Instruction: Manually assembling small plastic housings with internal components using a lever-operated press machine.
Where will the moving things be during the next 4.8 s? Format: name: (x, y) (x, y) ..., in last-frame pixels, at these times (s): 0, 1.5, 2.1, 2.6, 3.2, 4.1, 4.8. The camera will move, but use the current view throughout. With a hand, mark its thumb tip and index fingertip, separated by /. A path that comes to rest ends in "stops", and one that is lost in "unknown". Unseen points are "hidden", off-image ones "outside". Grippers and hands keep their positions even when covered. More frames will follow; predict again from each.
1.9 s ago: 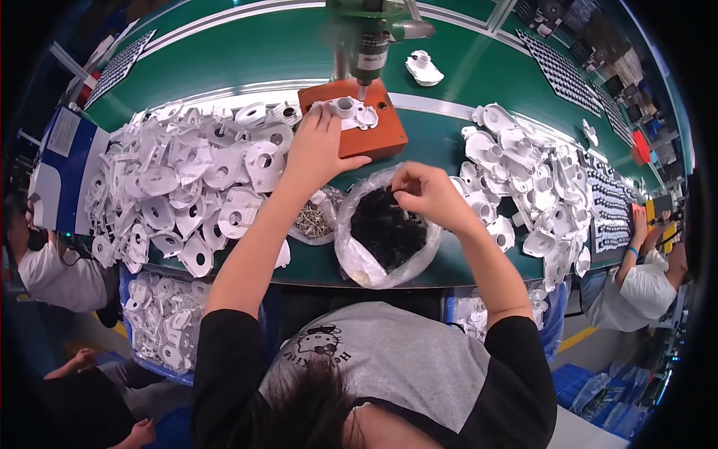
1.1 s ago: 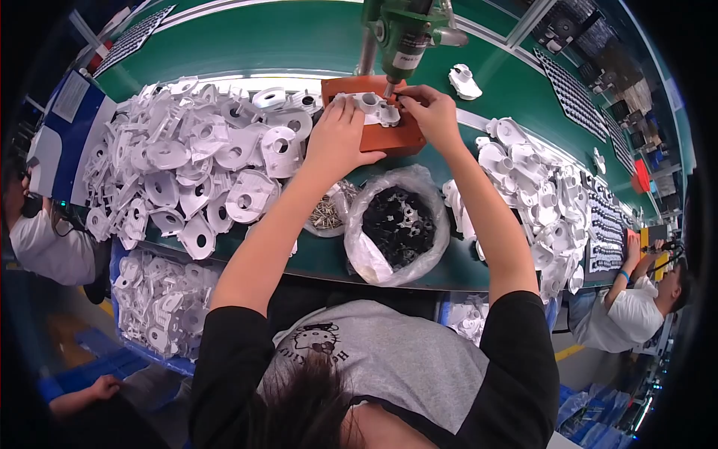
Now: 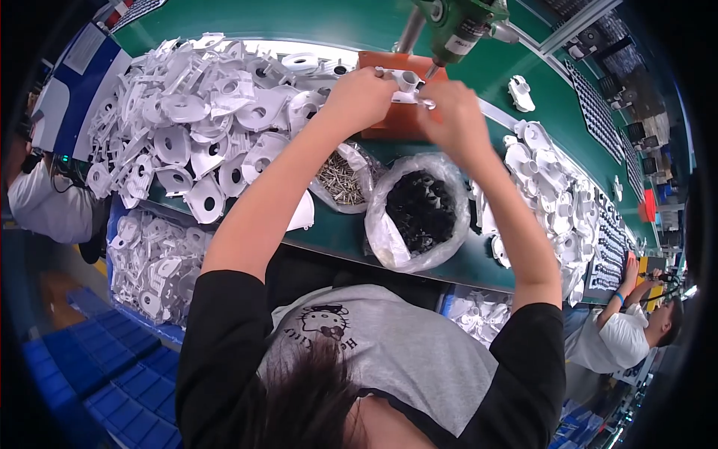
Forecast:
white plastic housing assembly: (404, 86) (419, 85) (483, 93) (461, 81) (473, 98) (441, 97) (437, 27)
press lever with red knob: (500, 14) (500, 14) (500, 14) outside (593, 141) (526, 5) (526, 5)
small black plastic wheel: hidden (423, 86) (423, 86) (423, 86) (423, 86) (403, 77) hidden
left hand: (388, 94)/(388, 88) (400, 103)/(395, 86) (401, 120)/(397, 82) (397, 135)/(388, 90) (396, 128)/(387, 83) (368, 78)/(377, 55) (362, 61)/(356, 47)
right hand: (419, 114)/(416, 105) (427, 80)/(428, 79) (404, 89)/(408, 73) outside (537, 199)/(535, 196) (525, 63)/(509, 55) (518, 221)/(526, 208)

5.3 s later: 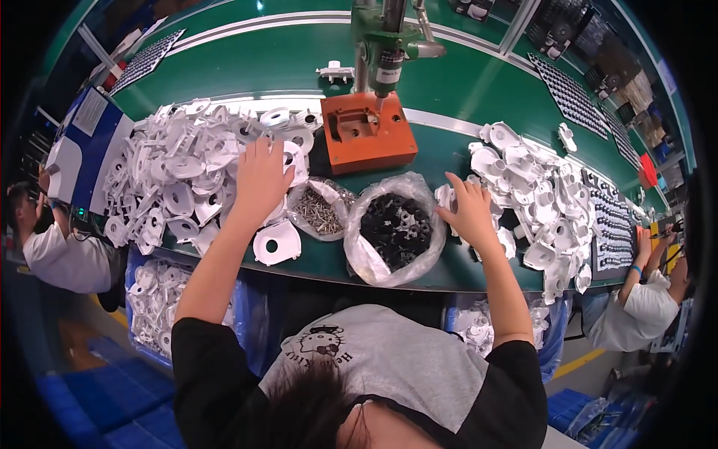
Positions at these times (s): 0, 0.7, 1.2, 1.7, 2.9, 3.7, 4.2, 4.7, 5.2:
white plastic housing with spout: (448, 201) (468, 194) (411, 194) (402, 189) (364, 121) (359, 120) (353, 119) (352, 126) (364, 122)
white plastic cover plate: (289, 163) (285, 145) (391, 201) (384, 198) hidden hidden hidden hidden hidden
small black plastic wheel: hidden hidden hidden hidden hidden (405, 143) (389, 130) (374, 120) (374, 120)
left hand: (293, 167)/(279, 146) (299, 154)/(280, 127) (383, 203)/(386, 163) (386, 219)/(376, 184) (344, 125)/(342, 110) (352, 140)/(353, 134) (368, 163)/(355, 132) (353, 165)/(353, 133) (352, 164)/(350, 133)
right hand: (439, 210)/(449, 175) (482, 167)/(486, 145) (422, 164)/(409, 143) (418, 167)/(412, 153) (409, 218)/(410, 213) (412, 144)/(406, 133) (376, 128)/(373, 118) (343, 194)/(339, 189) (299, 210)/(299, 204)

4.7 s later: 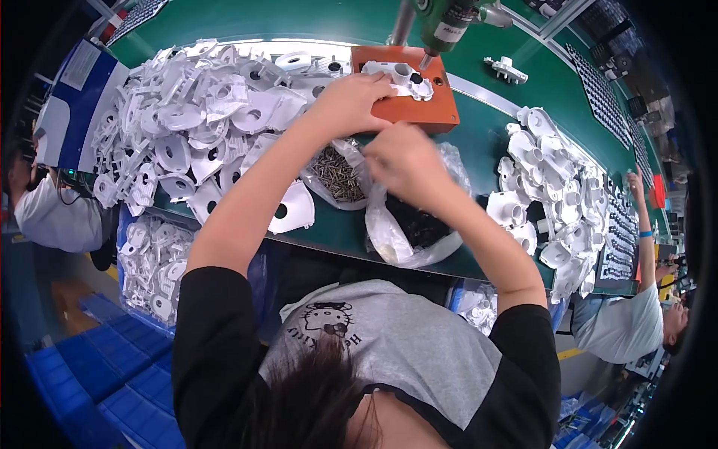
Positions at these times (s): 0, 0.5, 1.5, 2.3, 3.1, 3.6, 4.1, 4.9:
white plastic housing with spout: (399, 81) (427, 78) (415, 74) (407, 72) (407, 70) (411, 71) (398, 67) (441, 80)
press lever with red knob: outside outside outside outside hidden hidden hidden (508, 6)
left hand: (389, 124)/(394, 88) (389, 124)/(391, 88) (404, 132)/(405, 99) (400, 130)/(401, 95) (399, 129)/(401, 94) (407, 131)/(409, 96) (446, 154)/(454, 119) (409, 105)/(392, 67)
right hand: (377, 157)/(374, 151) (318, 167)/(319, 159) (429, 78)/(432, 74) (429, 73)/(431, 77) (422, 76)/(425, 72) outside unknown

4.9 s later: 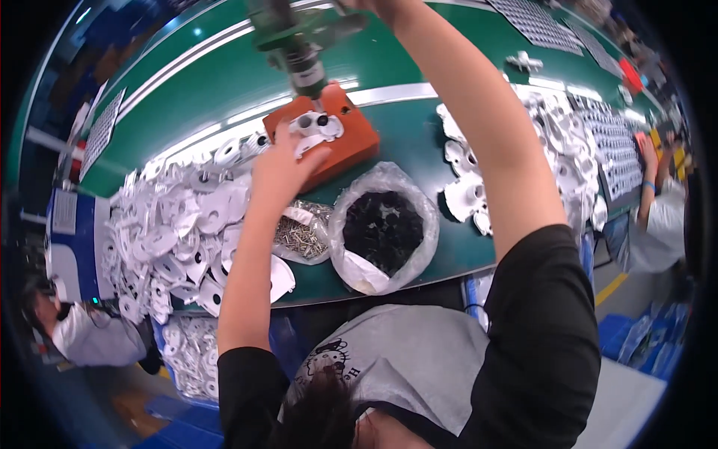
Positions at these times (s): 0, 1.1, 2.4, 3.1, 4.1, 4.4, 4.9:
white plastic housing with spout: (313, 130) (242, 127) (291, 97) stops
white plastic housing with spout: (484, 220) (485, 217) (426, 176) (348, 209) (301, 134) (304, 127) (306, 133)
white plastic cover plate: hidden hidden (249, 121) (338, 209) hidden hidden hidden
press lever with red knob: (342, 7) (317, 1) stops
left hand: (319, 155)/(289, 129) (250, 141)/(232, 124) (227, 116)/(228, 100) (340, 230)/(333, 200) (278, 127)/(273, 130) (284, 122)/(275, 117) (302, 148)/(293, 140)
right hand: outside (486, 234)/(493, 200) (451, 183)/(439, 143) (362, 176)/(353, 173) (432, 196)/(418, 187) (465, 201)/(454, 195) (375, 213)/(371, 202)

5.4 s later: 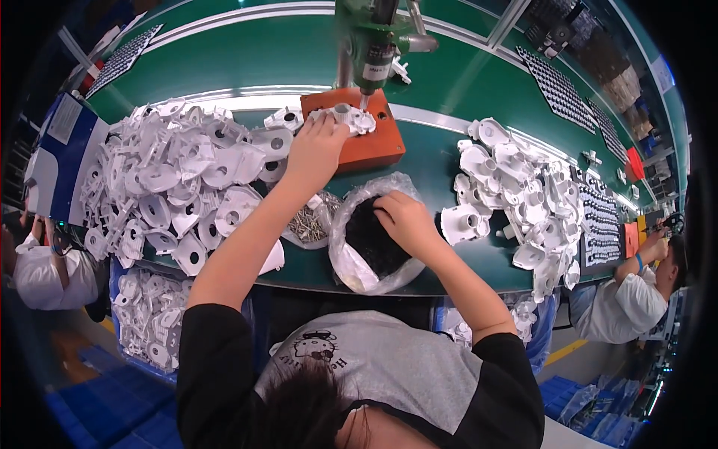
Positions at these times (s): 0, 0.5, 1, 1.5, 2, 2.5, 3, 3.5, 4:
small black plastic wheel: hidden (372, 123) (365, 117) (358, 118) stops
left hand: (337, 136)/(338, 129) (359, 161)/(340, 135) (347, 168)/(342, 137) (345, 166)/(337, 129) (348, 168)/(337, 124) (348, 167)/(337, 121) (349, 166)/(337, 119) stops
right hand: (380, 212)/(380, 206) (378, 121)/(383, 117) (363, 116)/(368, 108) (370, 130)/(378, 122) (297, 214)/(299, 208) (306, 214)/(306, 206) (382, 109)/(381, 115) (373, 106)/(374, 109) (371, 106)/(372, 108)

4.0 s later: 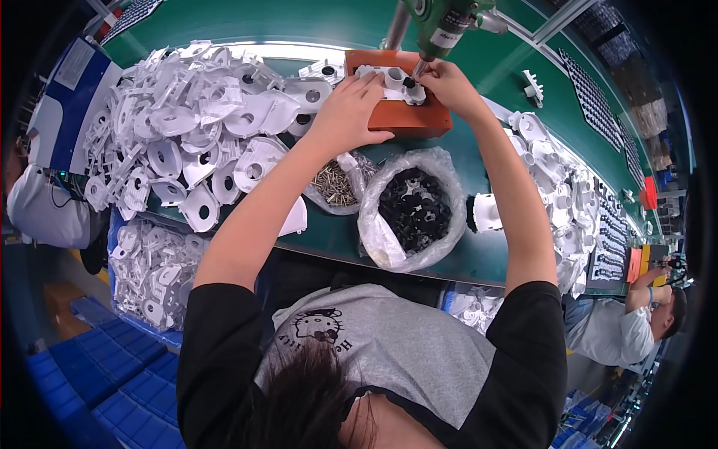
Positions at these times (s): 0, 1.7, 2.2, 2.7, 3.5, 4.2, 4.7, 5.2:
white plastic housing with spout: (394, 85) (380, 87) (391, 85) (395, 83) (355, 78) (404, 127) (424, 163) (384, 107)
press lever with red knob: hidden outside (554, 108) outside stops
small black plastic wheel: (409, 82) (409, 82) (409, 82) (409, 82) (364, 45) (420, 81) (450, 100) hidden
left hand: (388, 132)/(383, 75) (376, 135)/(369, 95) (385, 133)/(378, 90) (396, 123)/(381, 76) (360, 87)/(354, 36) (403, 149)/(396, 66) (417, 187)/(402, 73) (347, 105)/(433, 140)

